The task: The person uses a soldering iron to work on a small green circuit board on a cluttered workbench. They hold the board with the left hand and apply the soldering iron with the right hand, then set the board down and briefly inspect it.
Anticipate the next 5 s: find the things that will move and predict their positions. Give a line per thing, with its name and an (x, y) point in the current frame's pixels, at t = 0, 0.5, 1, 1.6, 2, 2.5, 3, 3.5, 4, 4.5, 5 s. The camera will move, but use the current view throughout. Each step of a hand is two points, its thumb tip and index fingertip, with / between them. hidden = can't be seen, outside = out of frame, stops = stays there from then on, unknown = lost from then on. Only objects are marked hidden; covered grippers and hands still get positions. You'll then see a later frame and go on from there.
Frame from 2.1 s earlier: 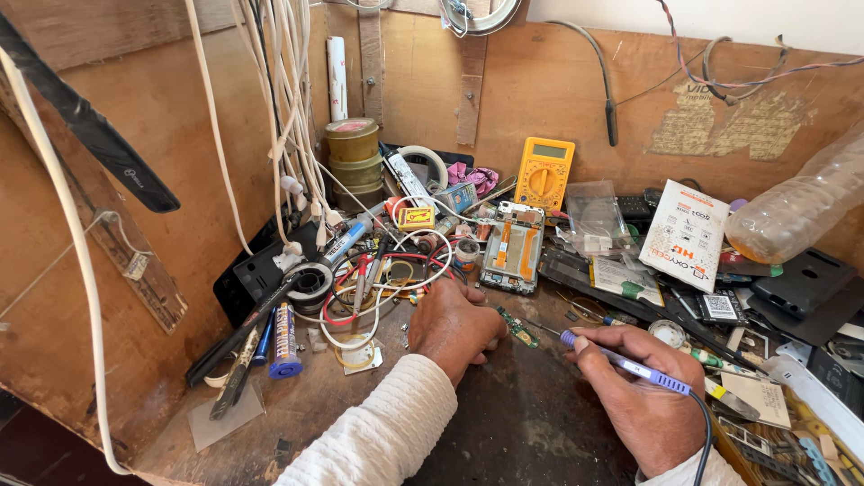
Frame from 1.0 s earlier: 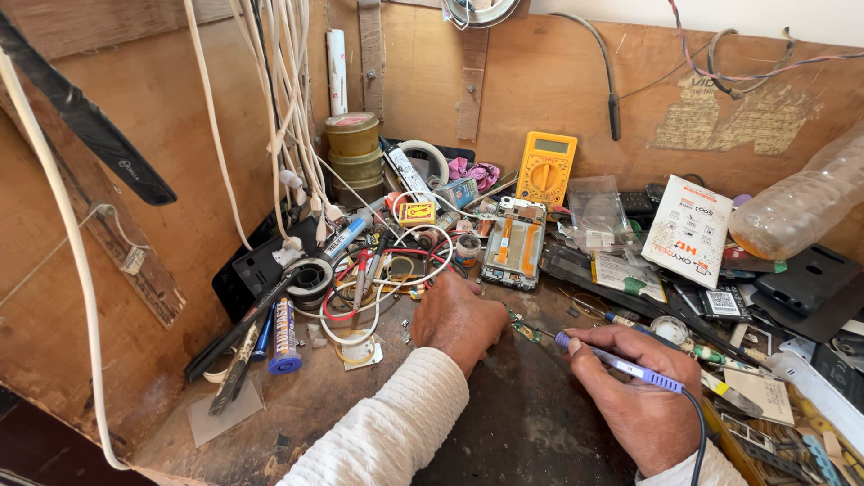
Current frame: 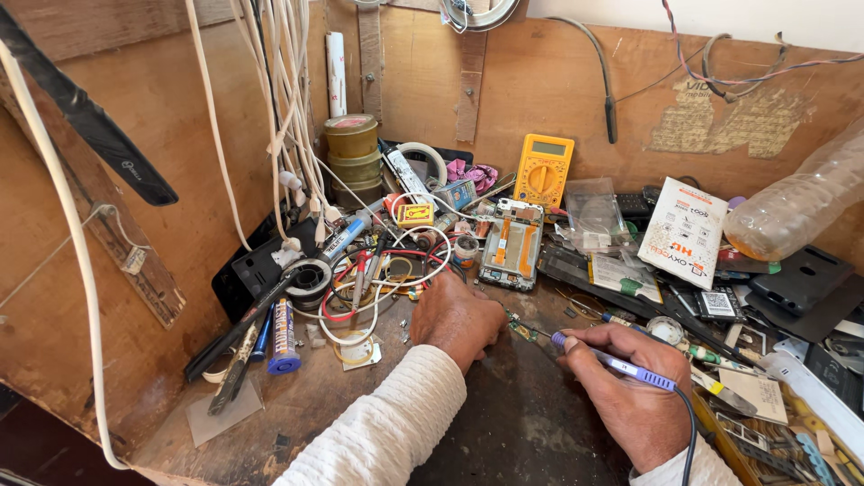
purple soldering iron: (610, 360) (631, 359) (629, 354) (635, 350) (646, 348) (649, 347) (634, 346) (626, 341) (632, 349) (624, 355) (617, 345)
small green circuit board: (522, 329) (522, 329) (522, 329) (522, 330) (519, 324) (515, 317) (512, 317) (513, 319) (514, 321) (515, 319) (514, 312)
small flat grey disc: hidden hidden (466, 300) (417, 300) stops
left hand: (492, 319)/(484, 314) (498, 323)/(487, 313) (485, 311)/(475, 296) (517, 313)/(516, 296) (514, 315)/(507, 302) (510, 298)/(510, 287) (501, 296)/(500, 290) (499, 294)/(501, 291) (503, 297)/(504, 292) (504, 294)/(505, 290) (506, 290)/(508, 281)
right hand: (569, 348)/(566, 342) (592, 340)/(582, 327) (593, 337)/(586, 325) (597, 326)/(592, 317) (612, 321)/(610, 311) (617, 319)/(616, 307) (599, 327)/(599, 305) (585, 329)/(590, 305) (588, 331)/(585, 319) (580, 338)/(579, 327) (575, 336)/(579, 319)

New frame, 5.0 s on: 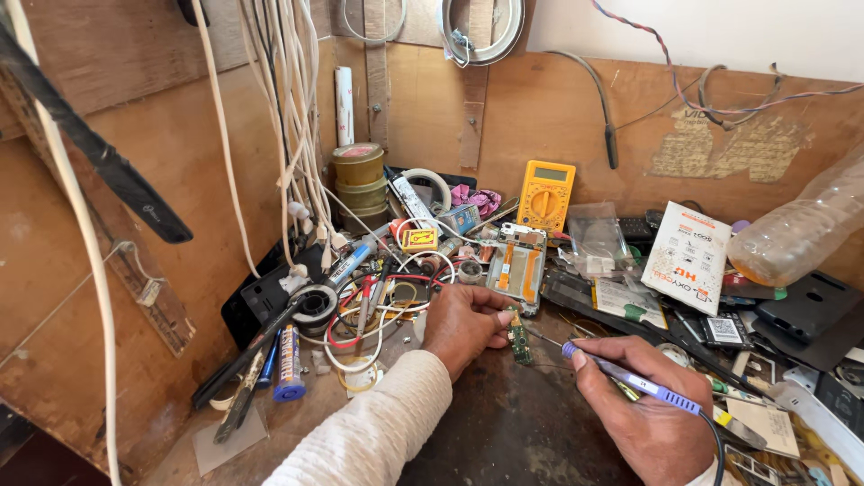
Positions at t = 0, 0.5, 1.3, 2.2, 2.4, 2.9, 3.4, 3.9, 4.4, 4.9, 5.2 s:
purple soldering iron: (622, 374) (624, 386) (621, 391) stops
right hand: (580, 364)/(584, 346) (582, 373)/(583, 357) stops

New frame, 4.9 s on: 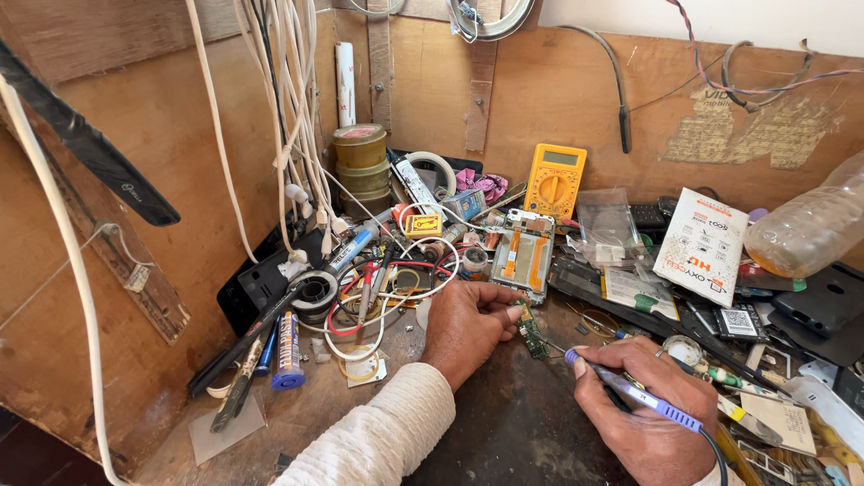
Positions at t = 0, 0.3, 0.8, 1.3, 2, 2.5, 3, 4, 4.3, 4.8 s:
purple soldering iron: (624, 386) (625, 386) (623, 387) (623, 388) (623, 388) (622, 388) (621, 388) (641, 371) (640, 376) (671, 362)
right hand: (578, 366)/(586, 352) (579, 369)/(586, 350) (578, 369)/(585, 350) (578, 368)/(585, 350) (577, 370)/(583, 351) (578, 369)/(584, 351) (579, 369)/(586, 351) (594, 351)/(599, 331) (592, 358)/(600, 344) (629, 330)/(630, 303)

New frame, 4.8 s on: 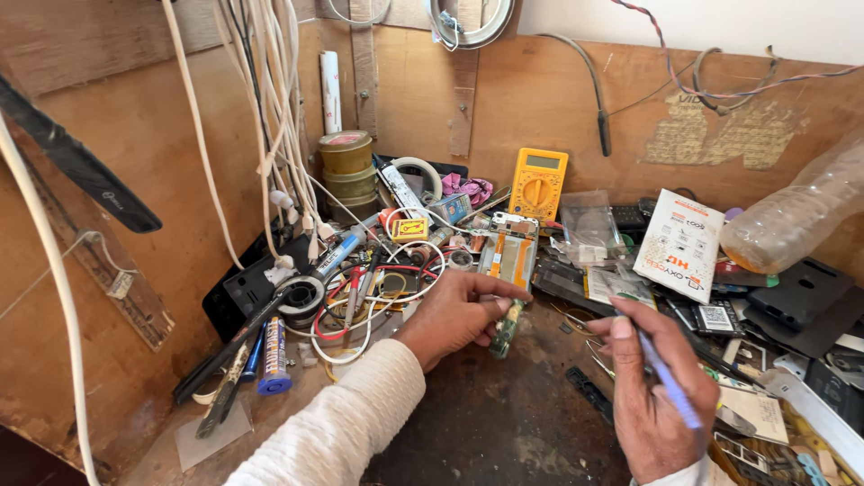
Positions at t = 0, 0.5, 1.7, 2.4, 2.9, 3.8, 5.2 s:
purple soldering iron: (653, 358) (610, 368) (614, 364) (614, 379) (602, 380) stops
small green circuit board: (506, 329) (528, 364) (518, 332) (522, 334) (523, 334) hidden hidden
left hand: (510, 307)/(524, 299) (540, 339)/(526, 296) (498, 319)/(499, 313) stops
right hand: (613, 328)/(613, 301) (553, 361)/(559, 324) (575, 343)/(581, 320) (568, 363)/(571, 344) (559, 365)/(563, 342) stops

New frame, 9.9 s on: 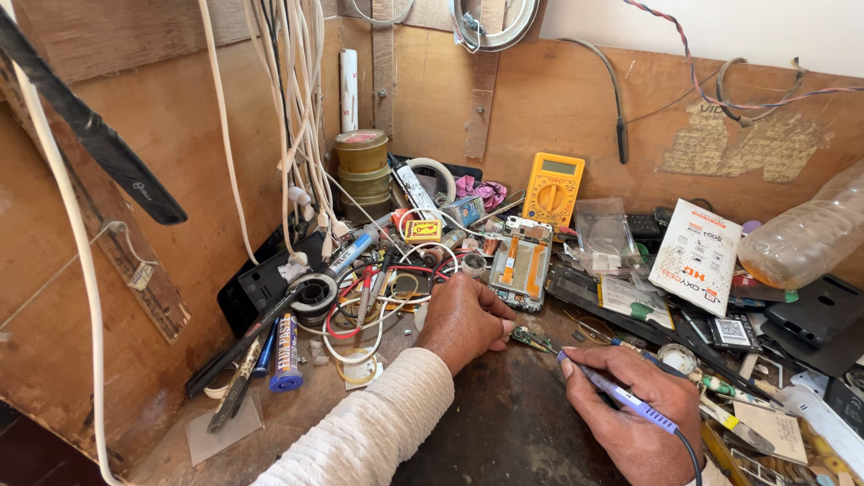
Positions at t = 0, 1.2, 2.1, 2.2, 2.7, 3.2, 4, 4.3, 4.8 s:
purple soldering iron: (610, 387) (613, 390) (634, 373) (634, 367) (646, 363) (622, 359) (618, 380) stops
small green circuit board: (531, 339) (530, 339) (527, 329) (526, 327) (524, 319) (523, 336) (522, 347) stops
right hand: (566, 372)/(569, 352) (567, 371)/(573, 355) (593, 348)/(597, 331) (594, 343)/(598, 326) (600, 346)/(605, 322) (578, 343)/(577, 339) (571, 364)/(572, 357) stops

